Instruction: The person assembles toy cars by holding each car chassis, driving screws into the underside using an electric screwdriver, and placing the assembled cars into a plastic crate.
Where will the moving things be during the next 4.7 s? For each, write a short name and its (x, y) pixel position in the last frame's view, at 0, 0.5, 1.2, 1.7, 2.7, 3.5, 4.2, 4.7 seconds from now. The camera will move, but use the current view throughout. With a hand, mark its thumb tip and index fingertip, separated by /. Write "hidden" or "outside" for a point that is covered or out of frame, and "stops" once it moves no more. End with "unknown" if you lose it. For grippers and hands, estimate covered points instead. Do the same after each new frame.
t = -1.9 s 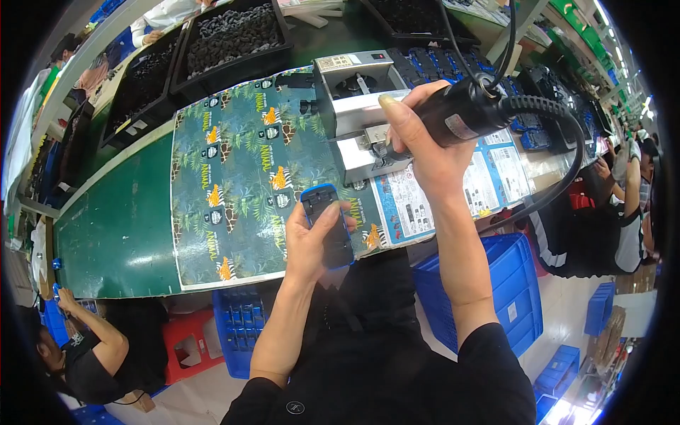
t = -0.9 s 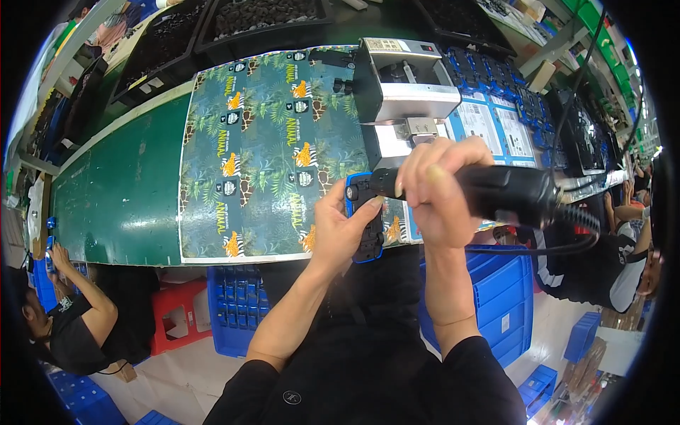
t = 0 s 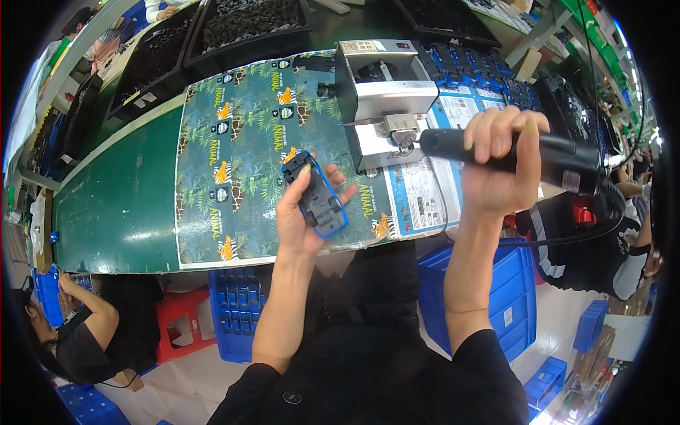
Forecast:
black electric screwdriver: (515, 154) (452, 91) (447, 198) (433, 202) (475, 218) (501, 183) (533, 186) (526, 185)
blue toy car: (316, 194) (335, 193) (320, 197) (316, 186) (307, 188) (88, 142) stops
left hand: (319, 177)/(317, 159) (340, 192)/(327, 164) (346, 190)/(331, 164) (343, 185)/(334, 162) (269, 145)/(323, 142) (220, 143)/(201, 101) (517, 124)/(502, 118) (538, 141)/(528, 120)
right hand: (525, 128)/(519, 132) (388, 81)/(409, 100) (414, 201)/(416, 191) (380, 223)/(402, 201) (476, 232)/(469, 201) (487, 171)/(489, 164) (514, 180)/(520, 173) (512, 182)/(515, 171)

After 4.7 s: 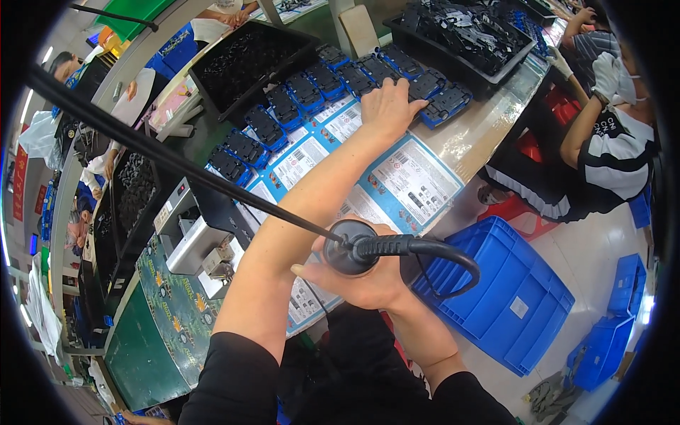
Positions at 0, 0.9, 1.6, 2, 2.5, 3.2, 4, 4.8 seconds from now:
black electric screwdriver: (348, 250) (357, 256) (204, 309) (184, 303) (164, 284) (182, 350) (172, 363) (194, 367)
blue toy car: hidden (366, 182) (224, 341) (231, 338) (233, 338) (235, 337) (237, 339) (243, 341)
left hand: (428, 105)/(400, 92) (371, 194)/(351, 170) (207, 326)/(227, 323) (221, 326)/(226, 315) (223, 324)/(229, 312) (220, 324)/(229, 311) (230, 326)/(230, 314) (241, 327)/(236, 317)
right hand: (302, 275)/(315, 248) (303, 276)/(320, 252) (182, 295)/(186, 280) (168, 293)/(173, 289) (155, 283)/(161, 281) (167, 341)/(172, 332) (167, 356)/(168, 348) (185, 360)/(194, 355)

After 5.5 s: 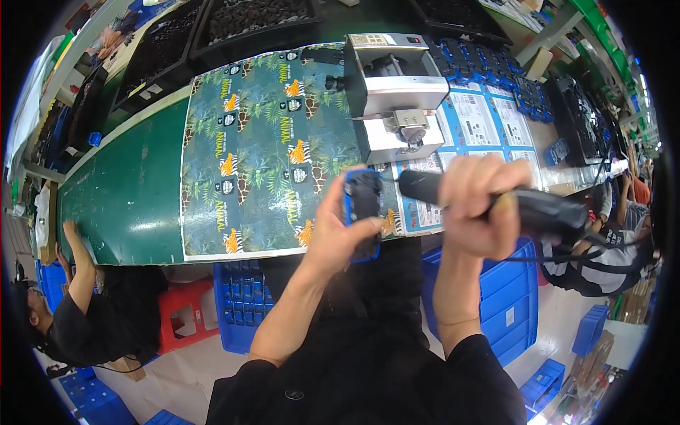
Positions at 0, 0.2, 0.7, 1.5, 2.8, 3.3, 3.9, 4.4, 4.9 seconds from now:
black electric screwdriver: (499, 204) (532, 149) (454, 77) (449, 182) (452, 183) (439, 185) (443, 198) (483, 196) (481, 188)
blue toy car: (363, 215) (345, 193) (334, 188) (323, 186) (328, 183) (327, 179) (336, 181) (330, 183) (284, 179)
left hand: (383, 225)/(366, 173) (353, 193)/(334, 154) (343, 187)/(331, 156) (351, 180)/(335, 157) (350, 181)/(340, 160) (350, 181)/(341, 160) (349, 177)/(343, 161) (284, 153)/(336, 153) (316, 168)/(315, 155)
right hand: (511, 202)/(500, 190) (534, 122)/(533, 117) (398, 73)/(414, 88) (414, 168)/(419, 163) (428, 172)/(425, 169) (379, 186)/(404, 179) (377, 208)/(408, 195) (474, 189)/(469, 176) (464, 173)/(469, 168)

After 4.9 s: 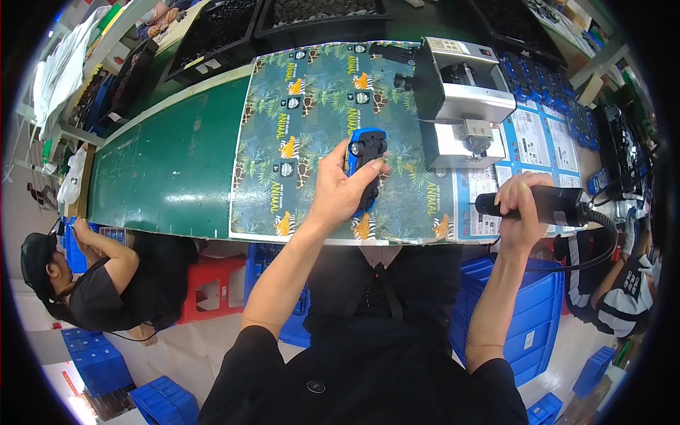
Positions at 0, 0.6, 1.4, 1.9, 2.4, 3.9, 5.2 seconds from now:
black electric screwdriver: (533, 205) (537, 211) (513, 185) (545, 207) (551, 203) (584, 259) (538, 123)
blue toy car: (367, 170) (371, 173) (412, 177) (227, 189) (88, 196) stops
blue toy car: hidden hidden hidden hidden hidden (573, 147) (391, 206)
left hand: (381, 164)/(380, 150) (370, 164)/(370, 148) (395, 175)/(392, 157) (339, 210)/(336, 144) (242, 209)/(216, 172) (587, 165)/(582, 134) (401, 178)/(405, 174)
right hand: (521, 189)/(524, 184) (533, 191)/(535, 185) (472, 149)/(479, 147) (548, 189)/(548, 184) (552, 184)/(551, 188) (564, 252)/(570, 245) (505, 99)/(514, 106)

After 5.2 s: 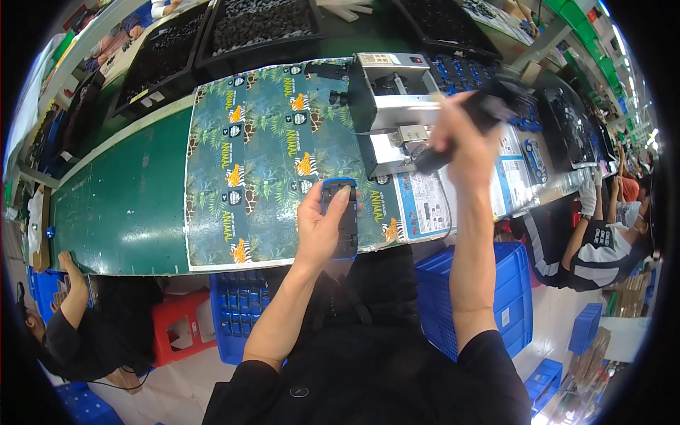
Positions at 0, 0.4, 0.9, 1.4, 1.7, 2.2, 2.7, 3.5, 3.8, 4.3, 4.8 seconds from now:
black electric screwdriver: (473, 120) (508, 138) (497, 126) (487, 164) (451, 185) (435, 198) (436, 202) (481, 116) (480, 138) (451, 211) (441, 235)
blue toy car: (340, 219) (340, 214) (352, 209) (337, 215) (329, 217) (323, 212) (326, 210) (361, 204) (358, 202) (344, 202) (337, 202)
left hand: (346, 191)/(350, 187) (346, 192)/(347, 186) (348, 193)/(350, 188) (351, 195)/(351, 184) (350, 196)/(350, 183) (354, 198)/(352, 185) (359, 199)/(355, 184) (336, 198)/(334, 169) (347, 197)/(337, 171) (357, 193)/(341, 171) (362, 191)/(347, 171)
right hand: (438, 104)/(447, 108) (488, 107)/(493, 109) (470, 96)/(471, 105) (468, 140)/(467, 141) (428, 168)/(437, 160) (393, 180)/(407, 181) (392, 192)/(415, 191) (432, 102)/(439, 110) (446, 123)/(449, 129) (404, 206)/(415, 206) (384, 248)/(410, 236)

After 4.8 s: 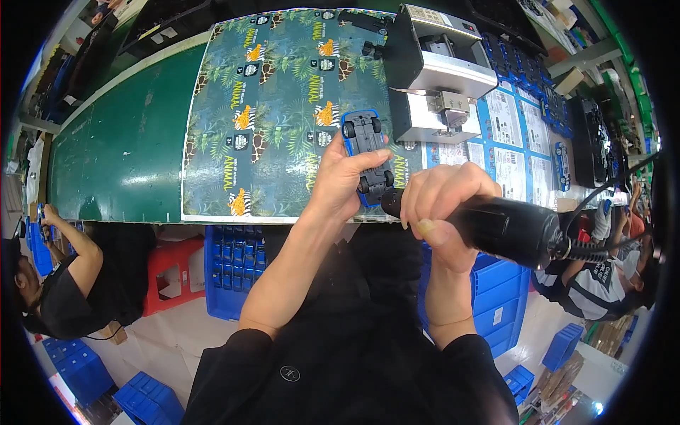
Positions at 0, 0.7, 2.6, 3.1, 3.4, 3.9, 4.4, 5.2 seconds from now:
black electric screwdriver: (480, 223) (530, 204) (558, 248) (561, 151) (533, 107) (559, 186) (564, 157) (559, 147)
blue toy car: (369, 158) (321, 117) (50, 144) (50, 144) (50, 144) (50, 144) (50, 144) hidden
blue toy car: hidden hidden (532, 132) (375, 188) (378, 186) (381, 192) stops
left hand: (386, 153)/(372, 128) (387, 142)/(357, 95) (541, 98)/(543, 101) (387, 160)/(387, 162) (393, 162)/(392, 160) (397, 166)/(397, 163) stops
right hand: (413, 225)/(443, 217) (542, 188)/(541, 184) (534, 233)/(547, 227) (524, 105)/(537, 106) (474, 70)/(497, 79) (570, 161)/(569, 152) (559, 120)/(562, 123) (531, 100)/(541, 108)

